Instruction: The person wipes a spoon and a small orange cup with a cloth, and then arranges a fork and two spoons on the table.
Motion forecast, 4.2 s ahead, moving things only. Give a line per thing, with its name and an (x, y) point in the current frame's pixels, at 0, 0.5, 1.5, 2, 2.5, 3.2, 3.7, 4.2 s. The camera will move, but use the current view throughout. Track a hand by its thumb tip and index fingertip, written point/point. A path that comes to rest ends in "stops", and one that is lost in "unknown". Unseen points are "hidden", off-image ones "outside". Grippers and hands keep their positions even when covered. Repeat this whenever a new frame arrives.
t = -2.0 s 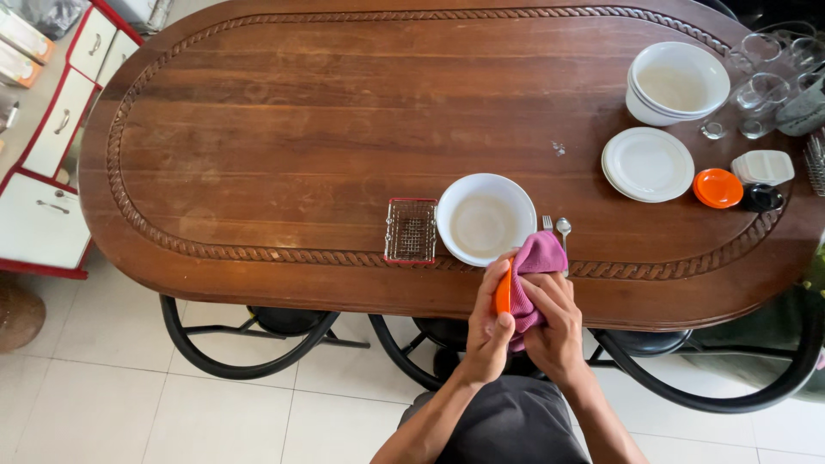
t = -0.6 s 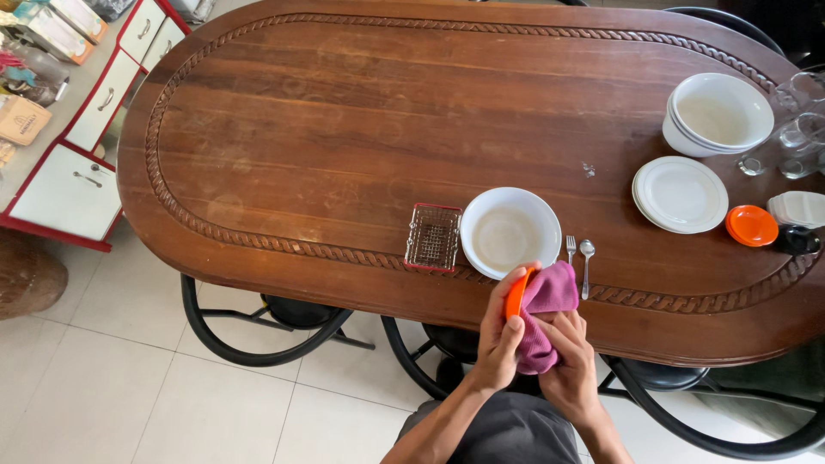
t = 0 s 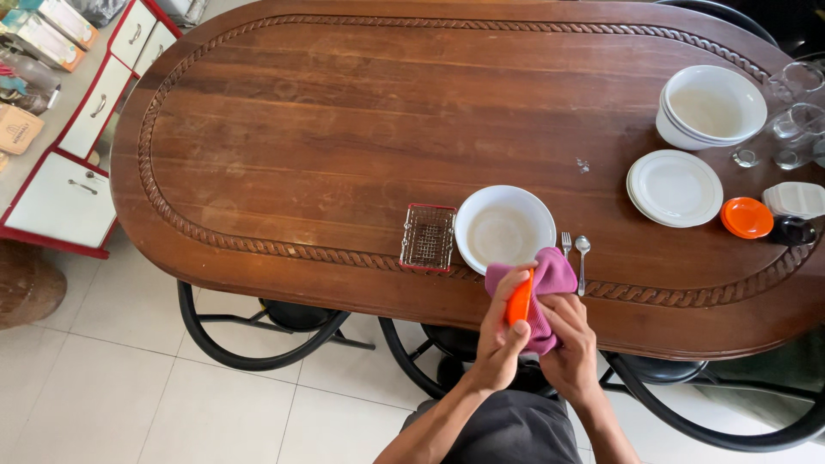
small orange cup: (520, 299) (526, 305) (503, 277) (517, 273) (530, 277) (539, 287) (540, 281) (518, 271)
purple cloth: (547, 294) (552, 292) (524, 311) (542, 292) (562, 306) (567, 315) (566, 299) (538, 296)
left hand: (524, 325)/(526, 273) (536, 328)/(535, 275) (506, 295)/(506, 253) (530, 288)/(529, 247) (549, 304)/(547, 261) (556, 313)/(556, 272) (557, 312)/(547, 254) (519, 301)/(517, 251)
right hand: (534, 333)/(527, 303) (542, 326)/(534, 295) (527, 327)/(515, 302) (525, 333)/(522, 310) (560, 323)/(547, 305) (574, 327)/(563, 311) (572, 322)/(560, 300) (528, 330)/(523, 302)

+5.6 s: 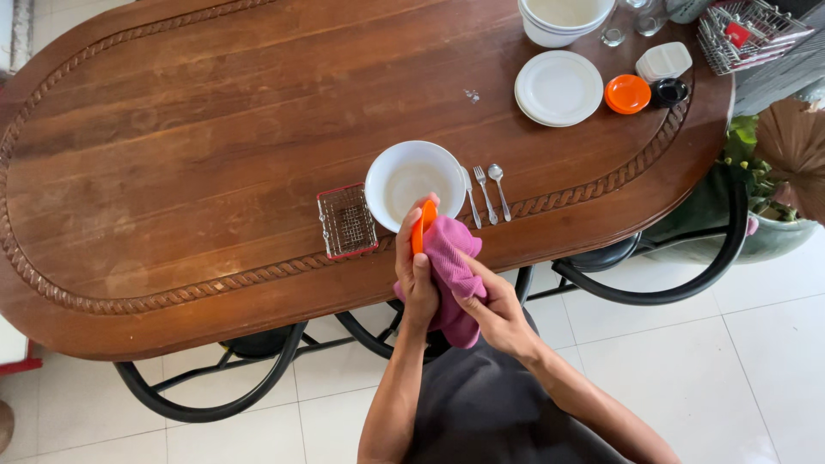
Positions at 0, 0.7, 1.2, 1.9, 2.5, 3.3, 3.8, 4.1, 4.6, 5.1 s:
small orange cup: (423, 229) (420, 237) (420, 242) (408, 249) (414, 248) (434, 251) (434, 233) (442, 229) (460, 233) (445, 232)
purple cloth: (455, 271) (450, 255) (454, 243) (441, 241) (446, 239) (462, 238) (468, 244) (473, 238) (487, 236) (475, 262)
left hand: (420, 256)/(418, 208) (411, 259)/(407, 216) (433, 265)/(416, 218) (397, 263)/(400, 222) (416, 269)/(411, 226) (441, 277)/(426, 223) (437, 250)/(436, 203) (446, 251)/(442, 202) (476, 246)/(462, 210) (455, 240)/(447, 208)
right hand: (451, 294)/(439, 256) (455, 297)/(442, 266) (457, 293)/(444, 253) (452, 302)/(434, 261) (447, 290)/(436, 255) (454, 265)/(445, 243) (471, 259)/(455, 244) (481, 253)/(464, 236) (492, 239)/(473, 228) (481, 255)/(462, 244)

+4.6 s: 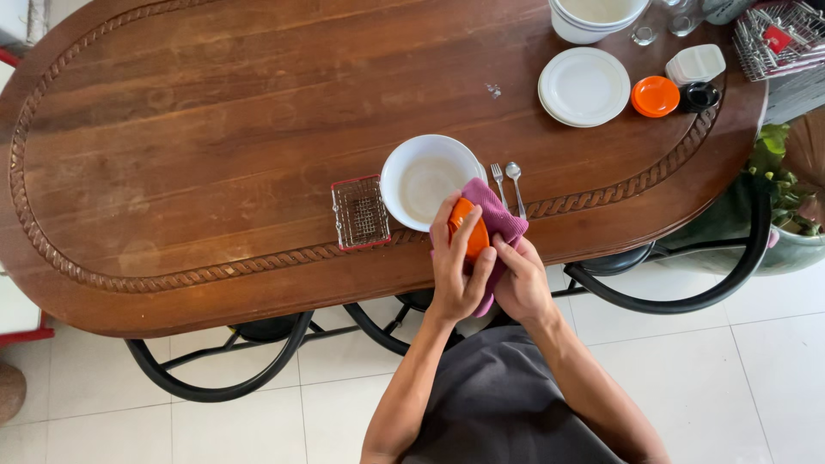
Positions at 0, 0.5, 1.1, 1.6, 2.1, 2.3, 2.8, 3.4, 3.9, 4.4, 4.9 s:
small orange cup: (469, 229) (452, 227) (463, 221) (515, 215) (547, 199) (534, 176) (538, 165) (515, 165) (513, 163) (499, 171) (495, 165)
purple cloth: (495, 232) (481, 258) (492, 255) (535, 228) (562, 211) (559, 202) (560, 197) (541, 191) (534, 191) (520, 198) (521, 190)
left hand: (484, 244)/(472, 206) (462, 236)/(456, 202) (482, 236)/(467, 198) (537, 238)/(525, 199) (571, 229)/(563, 180) (560, 207)/(560, 161) (564, 192)/(554, 147) (536, 179)/(511, 137) (535, 183)/(512, 139) (498, 179)/(494, 150) (487, 177)/(491, 147)
right hand: (500, 236)/(481, 224) (488, 251)/(469, 239) (504, 251)/(484, 239) (543, 225)/(521, 212) (571, 207)/(544, 191) (576, 202)/(551, 183) (573, 196)/(553, 182) (557, 199)/(533, 188) (547, 213)/(528, 201) (523, 222)/(509, 206) (525, 229)/(513, 201)

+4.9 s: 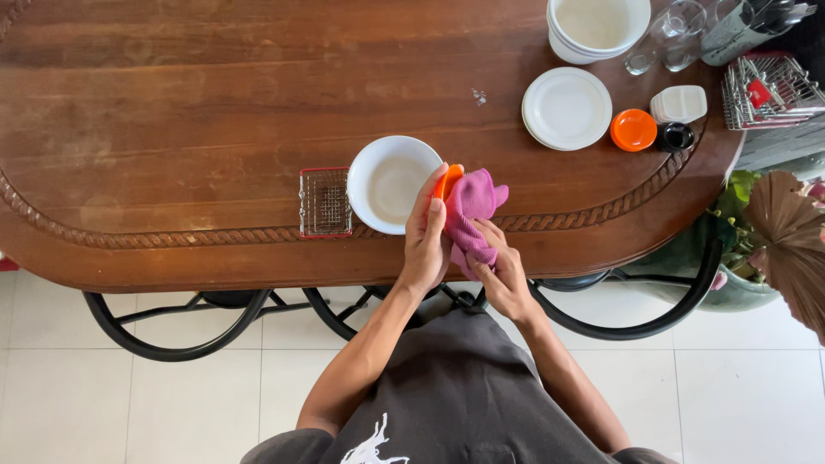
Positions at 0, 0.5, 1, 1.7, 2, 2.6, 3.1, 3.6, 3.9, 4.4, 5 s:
small orange cup: (447, 189) (434, 202) (440, 207) (419, 206) (435, 229) (422, 226) (422, 235) (402, 254) (387, 240) (406, 232) (470, 203)
purple cloth: (473, 217) (466, 199) (475, 198) (451, 232) (457, 215) (453, 225) (457, 229) (433, 235) (417, 240) (434, 238) (495, 204)
left hand: (436, 201)/(448, 169) (426, 209)/(431, 173) (444, 221)/(443, 182) (434, 227)/(426, 187) (449, 253)/(440, 214) (442, 252)/(431, 208) (443, 267)/(434, 223) (402, 275)/(401, 233) (378, 253)/(391, 220) (394, 243)/(409, 212) (455, 200)/(464, 178)
right hand: (469, 256)/(463, 226) (457, 248)/(456, 216) (458, 247)/(459, 206) (462, 252)/(439, 243) (458, 241)/(443, 230) (464, 249)/(442, 239) (464, 260)/(445, 244) (415, 286)/(415, 248) (404, 297)/(399, 260) (417, 286)/(410, 253) (493, 264)/(482, 244)

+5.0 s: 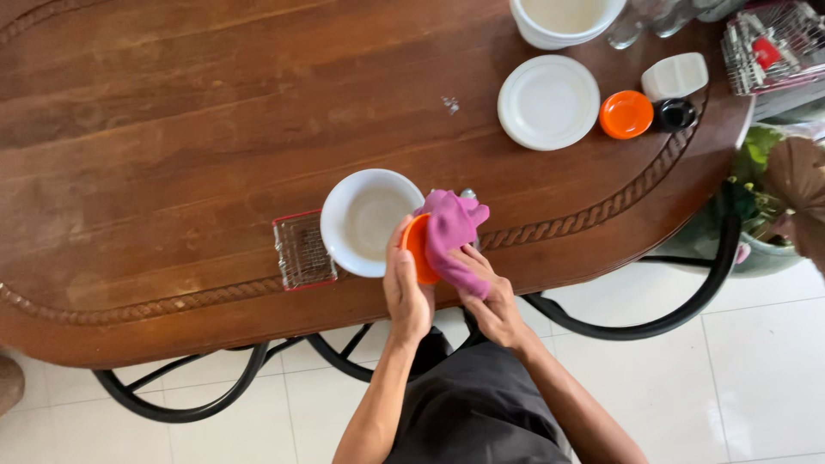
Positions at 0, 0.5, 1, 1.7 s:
small orange cup: (420, 249) (518, 228) (491, 179) (438, 142)
purple cloth: (454, 235) (532, 222) (561, 191) (581, 185)
left hand: (400, 253)/(411, 219) (496, 215)/(488, 187) (516, 192)/(500, 157) (467, 150)/(442, 123)
right hand: (460, 301)/(445, 281) (546, 217)/(524, 212) (588, 175)/(569, 169) (627, 165)/(606, 158)

